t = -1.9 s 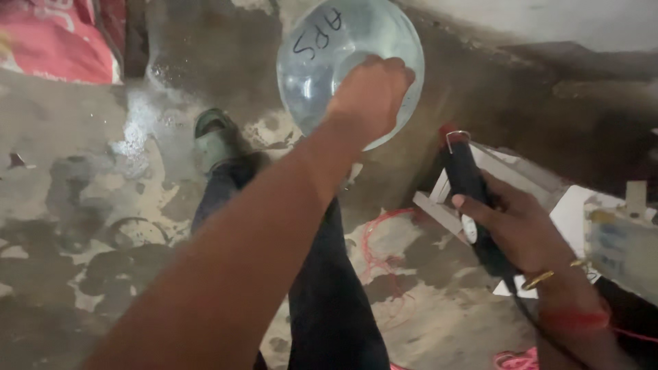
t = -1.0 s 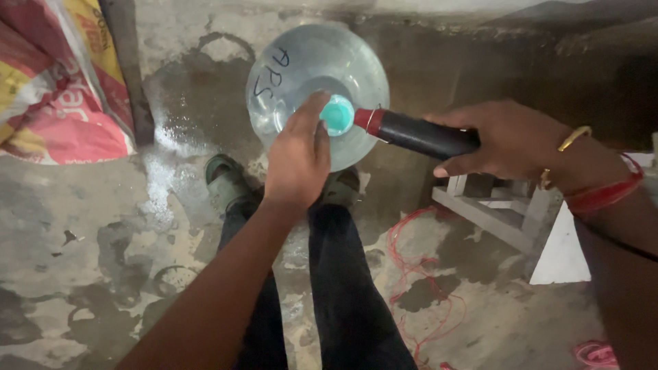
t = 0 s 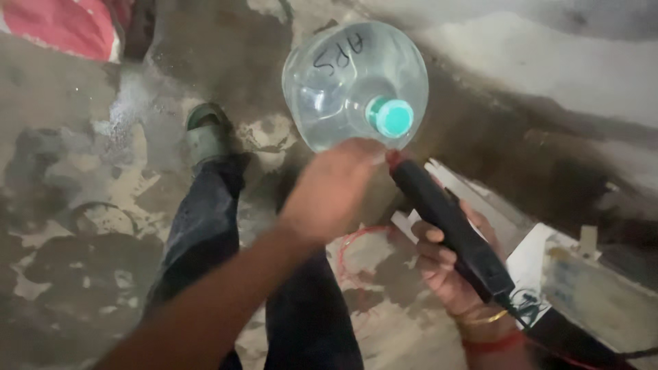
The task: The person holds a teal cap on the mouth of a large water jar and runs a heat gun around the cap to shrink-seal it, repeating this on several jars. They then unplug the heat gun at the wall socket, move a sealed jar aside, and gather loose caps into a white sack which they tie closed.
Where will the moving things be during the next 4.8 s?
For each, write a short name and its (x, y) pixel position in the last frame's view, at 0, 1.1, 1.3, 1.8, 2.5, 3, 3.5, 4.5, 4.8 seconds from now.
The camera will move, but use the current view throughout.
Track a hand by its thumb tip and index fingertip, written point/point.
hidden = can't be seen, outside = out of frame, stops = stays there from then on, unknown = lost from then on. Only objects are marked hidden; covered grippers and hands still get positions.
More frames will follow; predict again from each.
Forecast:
large clear water jar with teal cap: (355, 89) (355, 89) (355, 89) (355, 89) (353, 93) (340, 93) stops
black heat gun with red nozzle: (450, 228) outside outside (431, 27) (484, 204) (511, 243) (511, 246) (480, 179) (470, 170)
left hand: (368, 182)/(385, 152) (393, 164)/(375, 125) (403, 147)/(384, 111) (394, 150)/(384, 107) (356, 136)/(385, 93) (379, 122)/(362, 101) (353, 126)/(350, 111) (362, 129)/(364, 101) (356, 117)/(353, 95)
right hand: (465, 206)/(425, 207) (382, 9)/outside (374, 15)/outside (394, 48)/outside (472, 188)/(520, 187) (518, 234)/(544, 237) (514, 240)/(532, 238) (491, 172)/(487, 169) (481, 161)/(479, 161)

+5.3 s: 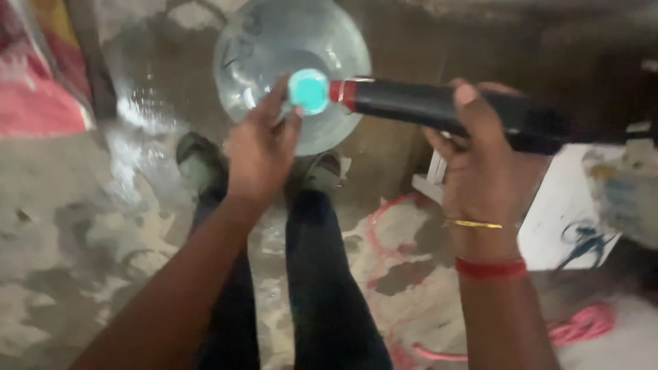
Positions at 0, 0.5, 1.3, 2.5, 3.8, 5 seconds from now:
large clear water jar with teal cap: (292, 76) (292, 76) (292, 76) (296, 69) (292, 119) (283, 121)
black heat gun with red nozzle: (450, 111) (370, 77) outside (438, 181) (436, 192) (438, 150)
left hand: (295, 114)/(285, 84) (245, 149)/(243, 128) (193, 155)/(198, 139) (305, 131)/(295, 64) (313, 200)/(269, 172) (312, 215)/(306, 193)
right hand: (467, 97)/(486, 87) (347, 78)/(405, 24) (144, 39)/outside (465, 182)/(469, 182) (425, 190)/(447, 172) (429, 138)/(451, 118)

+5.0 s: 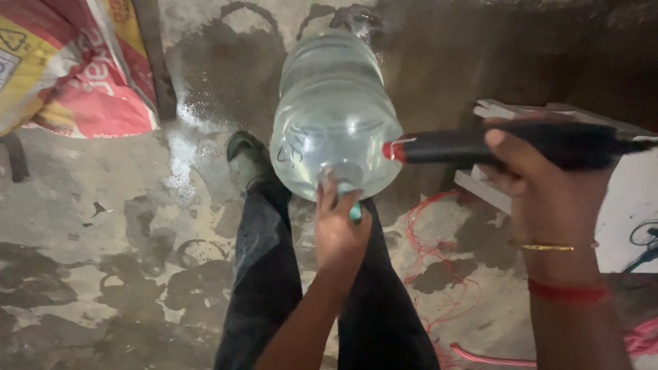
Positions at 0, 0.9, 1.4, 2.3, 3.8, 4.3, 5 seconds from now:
large clear water jar with teal cap: (335, 120) (348, 73) stops
black heat gun with red nozzle: (504, 147) (557, 112) (481, 144) (514, 124) (523, 147) (523, 130) (396, 77)
left hand: (364, 210)/(359, 189) (326, 106)/(338, 77) (319, 135)/(329, 96) (326, 138)/(320, 98) (369, 91)/(364, 68) (356, 106)/(349, 77) (299, 142)/(298, 138)
right hand: (495, 136)/(518, 116) (553, 97)/(623, 77) (457, 140)/(526, 107) (482, 114)/(557, 96) (545, 140)/(545, 137) (546, 120)/(558, 113) (357, 93)/(392, 29)

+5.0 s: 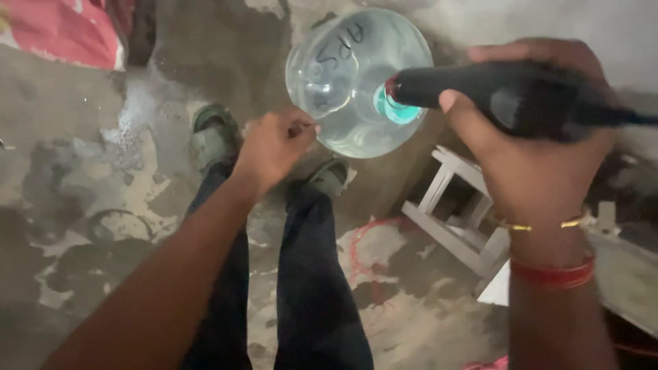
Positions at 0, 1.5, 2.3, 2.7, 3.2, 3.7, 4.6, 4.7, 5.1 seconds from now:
black heat gun with red nozzle: (493, 96) (525, 173) (527, 177) (510, 155) (531, 127) (522, 126) (482, 191) (479, 189) (484, 203)
left hand: (315, 131)/(311, 127) (369, 144)/(396, 83) (408, 94)/(399, 77) (400, 103)/(387, 76) (372, 131)/(373, 101) (338, 163)/(337, 146) (400, 128)/(430, 92) (395, 126)/(415, 86) (369, 149)/(364, 133)
right hand: (449, 98)/(508, 58) (531, 165)/(569, 160) (547, 176)/(559, 170) (528, 150)/(539, 145) (530, 120)/(565, 111) (514, 117)/(569, 106) (502, 188)/(498, 189) (497, 188)/(494, 188) (497, 202)/(504, 199)

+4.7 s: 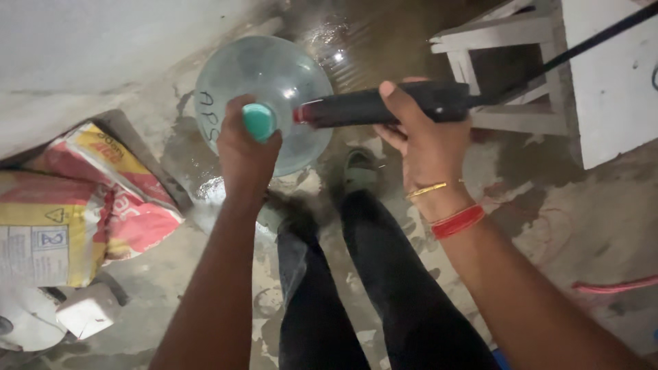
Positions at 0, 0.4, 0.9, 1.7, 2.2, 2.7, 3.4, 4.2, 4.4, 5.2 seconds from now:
black heat gun with red nozzle: (382, 107) (378, 128) (123, 123) (192, 232) hidden hidden hidden hidden hidden hidden
left hand: (279, 125)/(252, 88) (277, 163)/(274, 148) (235, 214)/(239, 202) (173, 317)/(216, 254) unknown
right hand: (391, 92)/(405, 86) (379, 119)/(402, 98) (126, 148)/(91, 109) (256, 244)/(261, 198) unknown

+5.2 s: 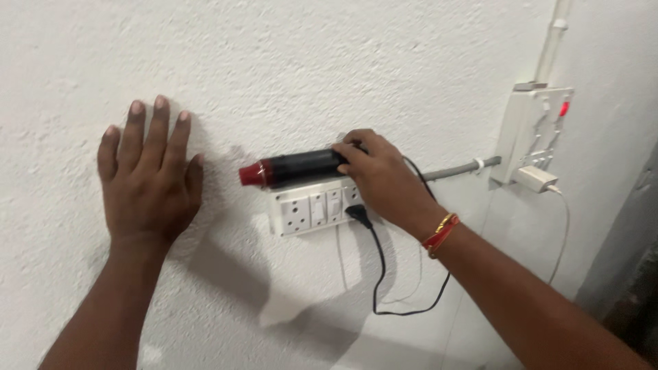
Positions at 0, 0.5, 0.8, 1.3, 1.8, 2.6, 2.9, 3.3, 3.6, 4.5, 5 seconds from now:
left hand: (194, 155)/(182, 116) (194, 160)/(179, 122) (195, 157)/(180, 123) (195, 156)/(179, 123) (192, 159)/(179, 123) (192, 161)/(179, 126) (191, 162)/(180, 128) (189, 164)/(177, 132) (181, 169)/(178, 135) outside outside
right hand: (339, 171)/(334, 151) (349, 180)/(357, 146) (359, 172)/(363, 142) (333, 181)/(335, 167) (321, 185)/(324, 161) (326, 187)/(332, 155) (327, 187)/(329, 151) (328, 186)/(335, 155) (342, 175)/(344, 160) outside outside

